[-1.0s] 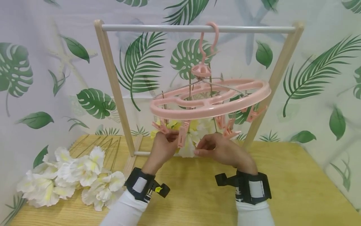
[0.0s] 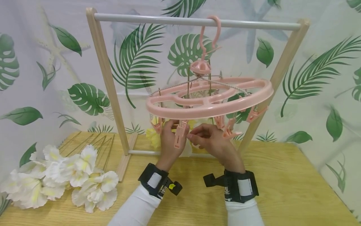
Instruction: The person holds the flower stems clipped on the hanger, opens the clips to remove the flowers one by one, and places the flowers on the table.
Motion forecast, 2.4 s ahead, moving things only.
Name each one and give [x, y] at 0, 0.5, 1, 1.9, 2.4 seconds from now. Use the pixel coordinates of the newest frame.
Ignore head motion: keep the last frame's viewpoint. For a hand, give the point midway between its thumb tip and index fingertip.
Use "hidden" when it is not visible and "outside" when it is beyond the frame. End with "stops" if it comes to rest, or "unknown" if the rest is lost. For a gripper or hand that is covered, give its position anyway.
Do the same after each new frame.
white artificial flower: [189, 144] [186, 147] [188, 152] stops
right hand: [194, 133] [191, 133] [193, 130] [199, 118] [198, 116]

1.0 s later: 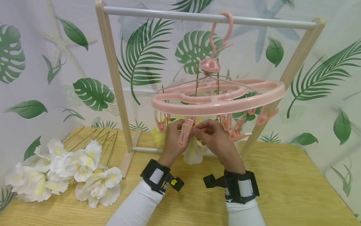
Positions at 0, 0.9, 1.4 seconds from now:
right hand: [198, 128] [205, 117] [204, 114]

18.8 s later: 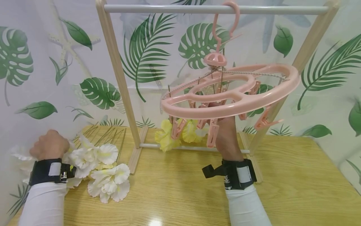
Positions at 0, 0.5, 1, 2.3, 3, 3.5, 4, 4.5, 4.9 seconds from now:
pink round clip hanger: hidden hidden [225, 93] [228, 93] [234, 91] [236, 91] stops
yellow artificial flower: [167, 136] [167, 136] [167, 136] [176, 134] [178, 147] [178, 151] [176, 149] stops
left hand: [74, 141] [81, 132] [127, 112] [177, 118] [184, 127] [185, 129] stops

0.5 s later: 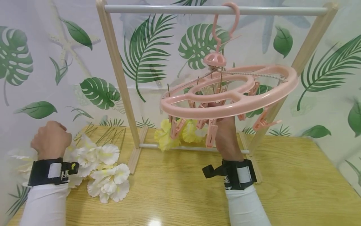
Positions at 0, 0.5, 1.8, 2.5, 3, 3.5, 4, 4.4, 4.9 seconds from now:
pink round clip hanger: hidden [225, 93] [228, 93] [234, 92] stops
yellow artificial flower: [166, 136] [166, 136] [176, 135] [178, 147] [177, 151] [175, 150] [174, 149] [173, 148] [171, 148]
left hand: [80, 132] [127, 112] [177, 118] [183, 127] [185, 129] [183, 129] stops

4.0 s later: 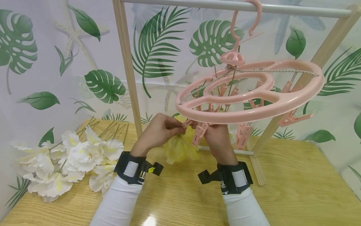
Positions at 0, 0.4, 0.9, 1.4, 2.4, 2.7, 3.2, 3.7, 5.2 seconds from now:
yellow artificial flower: [180, 147] [179, 146] [177, 146] [174, 147] [164, 151] [160, 153] [154, 156] [148, 159] [143, 146]
left hand: [190, 128] [190, 128] [189, 129] [186, 131] [179, 135] [176, 136] [171, 139] [166, 142] [156, 130]

